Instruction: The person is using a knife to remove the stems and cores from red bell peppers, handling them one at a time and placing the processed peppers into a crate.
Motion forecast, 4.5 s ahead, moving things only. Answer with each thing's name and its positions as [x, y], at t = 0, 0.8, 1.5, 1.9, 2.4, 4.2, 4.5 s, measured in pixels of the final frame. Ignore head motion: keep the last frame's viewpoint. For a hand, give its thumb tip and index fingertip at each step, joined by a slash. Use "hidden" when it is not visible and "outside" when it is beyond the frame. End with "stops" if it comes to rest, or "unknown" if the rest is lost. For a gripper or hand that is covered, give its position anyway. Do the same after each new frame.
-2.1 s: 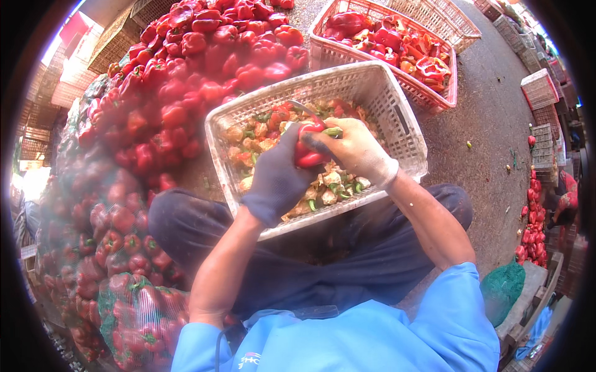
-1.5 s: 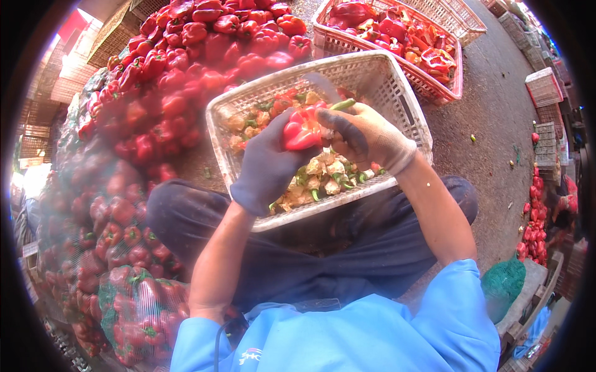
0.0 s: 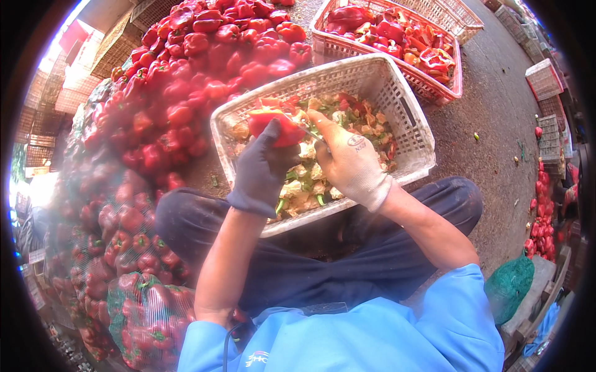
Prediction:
curved knife: [312, 133] [334, 138] [371, 110] [431, 96] [453, 43] [334, 50] [326, 68]
red bell pepper: [277, 127] [251, 113] [347, 144] [393, 113] [436, 77] stops
red bell pepper: hidden hidden hidden hidden hidden [253, 44] [285, 83]
left hand: [269, 120]/[284, 120] [248, 116]/[262, 109] [340, 167]/[333, 134] [347, 157]/[339, 125] [332, 180]/[325, 158] [228, 29]/[252, 32] [269, 84]/[267, 75]
right hand: [326, 145]/[314, 115] [341, 142]/[338, 129] [351, 129]/[353, 140] [408, 101]/[406, 89] [439, 53]/[443, 54] [317, 66]/[324, 65] [299, 93]/[300, 85]

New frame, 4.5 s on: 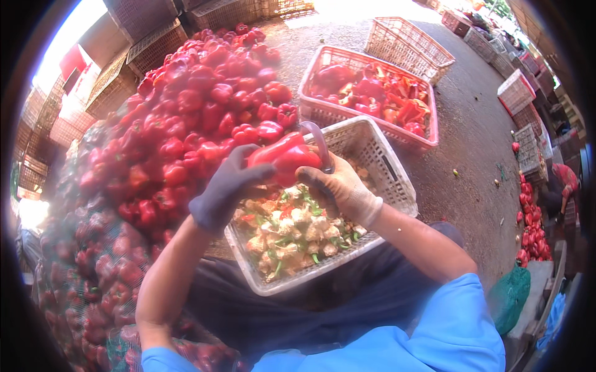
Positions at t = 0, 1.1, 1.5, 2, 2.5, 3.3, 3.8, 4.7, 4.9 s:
curved knife: [319, 144] [321, 191] [309, 201] [313, 173] [333, 161] [327, 163] [352, 148] [364, 146] [353, 156]
red bell pepper: [284, 159] [291, 193] [281, 188] [295, 201] [299, 206] [312, 199] [328, 181] [339, 177] [334, 188]
left hand: [271, 162]/[266, 148] [299, 204]/[273, 181] [282, 192]/[263, 176] [289, 197]/[277, 176] [286, 210]/[279, 180] [313, 232]/[320, 208] [263, 203]/[263, 176] [330, 144]/[337, 142] [328, 165]/[335, 163]
right hand: [299, 171]/[296, 159] [323, 217]/[321, 179] [314, 223]/[312, 189] [306, 207]/[309, 159] [326, 198]/[321, 159] [314, 174]/[318, 195] [335, 167]/[325, 170] [348, 168]/[343, 175] [332, 181]/[331, 177]

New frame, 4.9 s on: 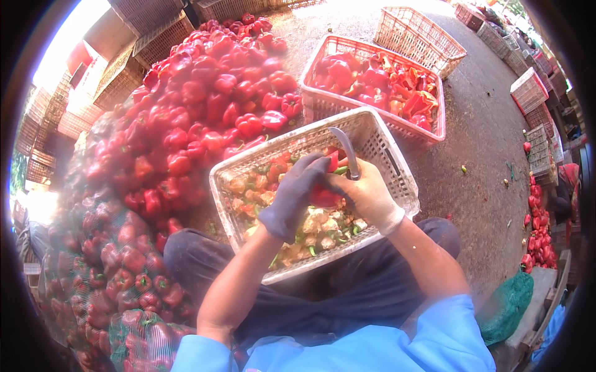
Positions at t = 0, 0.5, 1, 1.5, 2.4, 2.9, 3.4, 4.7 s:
curved knife: [347, 149] [337, 152] [343, 141] [375, 140] [336, 188] [341, 184] [328, 145] [307, 145]
red bell pepper: [328, 181] [320, 193] [326, 212] [306, 119] hidden hidden hidden hidden
red bell pepper: [244, 147] [244, 147] [244, 147] [253, 151] [262, 156] [260, 142] [259, 136] [288, 170]
left hand: [320, 158]/[331, 156] [303, 154]/[318, 170] [301, 167]/[312, 177] [276, 89]/[296, 98] [261, 158]/[262, 142] [260, 139]/[257, 127] [252, 134]/[244, 114] [281, 162]/[269, 149]
right hand: [324, 175]/[326, 169] [316, 180]/[321, 177] [327, 158]/[324, 176] [358, 150]/[358, 163] [335, 200]/[340, 187] [331, 195]/[336, 188] [320, 173]/[320, 137] [290, 170]/[295, 156]

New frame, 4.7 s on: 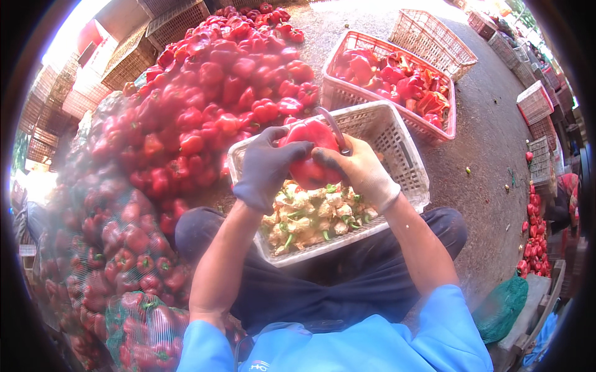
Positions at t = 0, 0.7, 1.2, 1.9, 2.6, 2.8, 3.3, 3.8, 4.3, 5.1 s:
curved knife: [333, 128] [354, 127] [428, 71] [368, 91] [355, 146] [354, 149] [390, 107] [319, 175] [370, 118] [343, 154]
red bell pepper: [312, 152] [325, 169] [309, 156] [304, 177] [288, 196] [288, 195] [296, 187] [291, 164] [327, 143] [318, 152]
left hand: [309, 142]/[295, 131] [317, 188]/[311, 148] [309, 163]/[295, 129] [278, 138]/[310, 148] [295, 147]/[307, 151] [297, 147]/[307, 152] [298, 144]/[312, 150] [260, 141]/[284, 145] [298, 141]/[290, 131] [316, 171]/[307, 148]
right hand: [318, 151]/[319, 139] [348, 143]/[333, 146] [408, 73]/[404, 74] [355, 112]/[351, 108] [334, 153]/[328, 136] [332, 157]/[326, 139] [366, 101]/[369, 80] [313, 194]/[309, 161] [365, 140]/[346, 151] [350, 158]/[342, 134]

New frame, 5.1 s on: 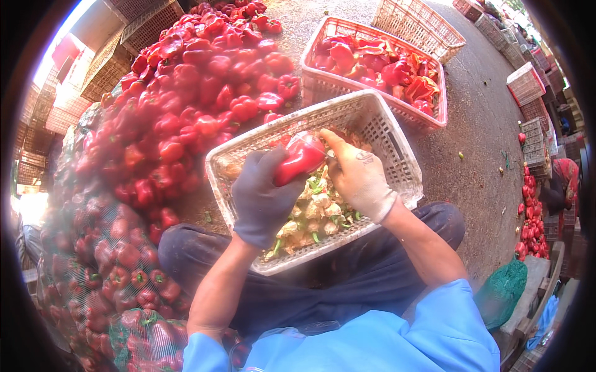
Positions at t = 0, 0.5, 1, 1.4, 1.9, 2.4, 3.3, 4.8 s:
curved knife: [328, 153] [315, 150] [336, 148] [339, 140] [343, 126] [323, 149] [362, 111] [362, 165]
red bell pepper: [299, 156] [296, 160] [295, 153] [315, 179] [305, 161] [321, 180] [294, 166] hidden
left hand: [300, 175]/[287, 152] [299, 178]/[292, 154] [295, 171]/[281, 148] [305, 193]/[310, 150] [296, 164]/[302, 142] [332, 202]/[320, 152] [308, 189]/[299, 169] [217, 124]/[209, 114]
right hand: [336, 157]/[326, 131] [323, 157]/[317, 130] [345, 160]/[342, 145] [326, 138]/[323, 141] [320, 153]/[314, 151] [314, 171]/[312, 174] [356, 125]/[355, 143] [353, 180]/[354, 169]

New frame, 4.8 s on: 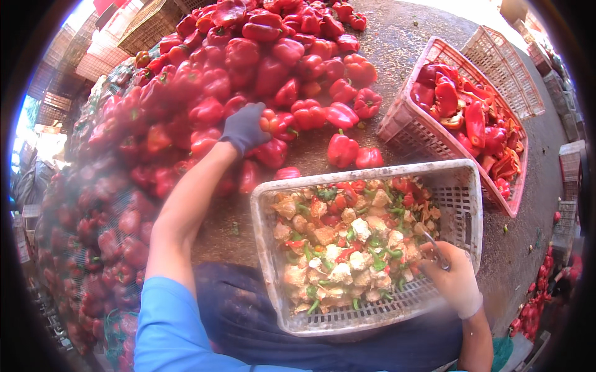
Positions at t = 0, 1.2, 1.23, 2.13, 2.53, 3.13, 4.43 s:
curved knife: [436, 251] [442, 253] [440, 249] [376, 250] [417, 250] [440, 232] [397, 230]
red bell pepper: [264, 122] [387, 300] [387, 299] [357, 265] [364, 268] [383, 287] [383, 262]
left hand: [271, 127]/[263, 110] [379, 319]/[388, 259] [380, 317]/[389, 257] [366, 274]/[345, 236] [361, 276]/[347, 231] [372, 318]/[371, 266] [386, 274]/[378, 238]
right hand: [421, 265]/[425, 251] [408, 297]/[397, 275] [407, 292]/[396, 272] [380, 274]/[386, 234] [389, 288]/[400, 228] [408, 263]/[395, 248] [378, 268]/[375, 252]

